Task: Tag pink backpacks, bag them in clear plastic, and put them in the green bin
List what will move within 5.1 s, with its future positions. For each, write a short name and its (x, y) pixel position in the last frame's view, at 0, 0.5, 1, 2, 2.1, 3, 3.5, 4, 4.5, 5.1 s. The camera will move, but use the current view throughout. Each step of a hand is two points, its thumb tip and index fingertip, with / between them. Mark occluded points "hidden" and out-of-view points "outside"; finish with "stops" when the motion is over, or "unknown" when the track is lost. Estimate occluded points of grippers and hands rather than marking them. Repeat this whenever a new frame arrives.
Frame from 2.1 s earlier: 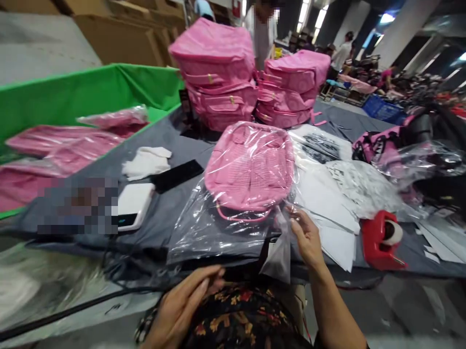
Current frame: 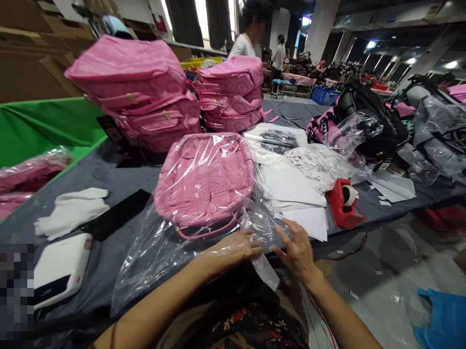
right hand: (278, 243)/(277, 230) (289, 209)/(281, 202) (289, 230)/(289, 228) (304, 238)/(307, 239) (291, 225)/(293, 232) (293, 229)/(294, 219) (294, 209)/(289, 212) (284, 202)/(282, 204) (286, 202)/(282, 205) (290, 207)/(287, 210)

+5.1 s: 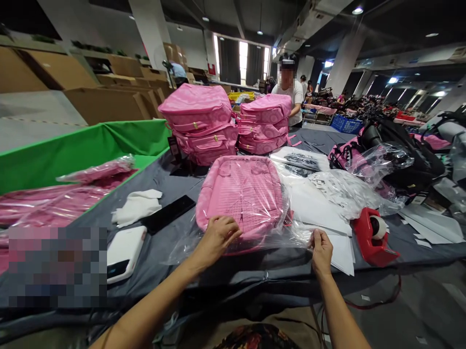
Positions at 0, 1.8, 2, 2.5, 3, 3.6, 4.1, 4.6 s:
left hand: (243, 230)/(238, 237) (244, 229)/(231, 240) (244, 229)/(234, 238) (242, 227)/(236, 236) (240, 232)/(238, 232) (212, 227)/(211, 232) stops
right hand: (316, 229)/(311, 232) (372, 249)/(381, 269) (313, 224)/(314, 235) (257, 226)/(260, 213) (261, 250)/(248, 233) (326, 213)/(325, 208) unknown

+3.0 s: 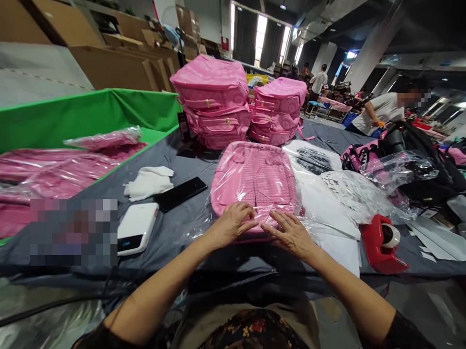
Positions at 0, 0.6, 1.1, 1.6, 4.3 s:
pink backpack in clear plastic bag: (254, 186) (257, 190) (256, 189) (255, 189) outside
left hand: (255, 223)/(251, 223) (227, 214)/(224, 219) (228, 215)/(225, 218) (227, 215)/(225, 218) outside
right hand: (271, 243)/(261, 225) (346, 218)/(342, 212) unknown

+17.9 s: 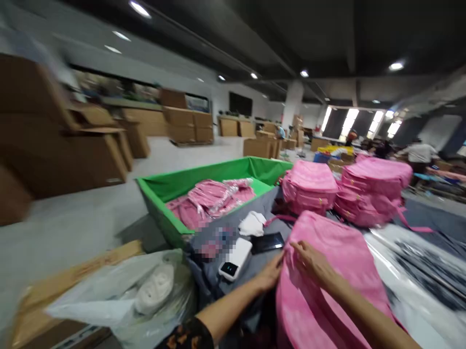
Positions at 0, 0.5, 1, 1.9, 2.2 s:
pink patterned backpack: (331, 286) (328, 257) (341, 310) (340, 310) (341, 299)
left hand: (291, 264)/(293, 252) (283, 270)/(271, 273) outside outside (311, 310)/(311, 303)
right hand: (297, 256)/(288, 248) (286, 251)/(287, 257) (301, 256)/(296, 255) (427, 339)/(418, 343) (409, 315)/(405, 310)

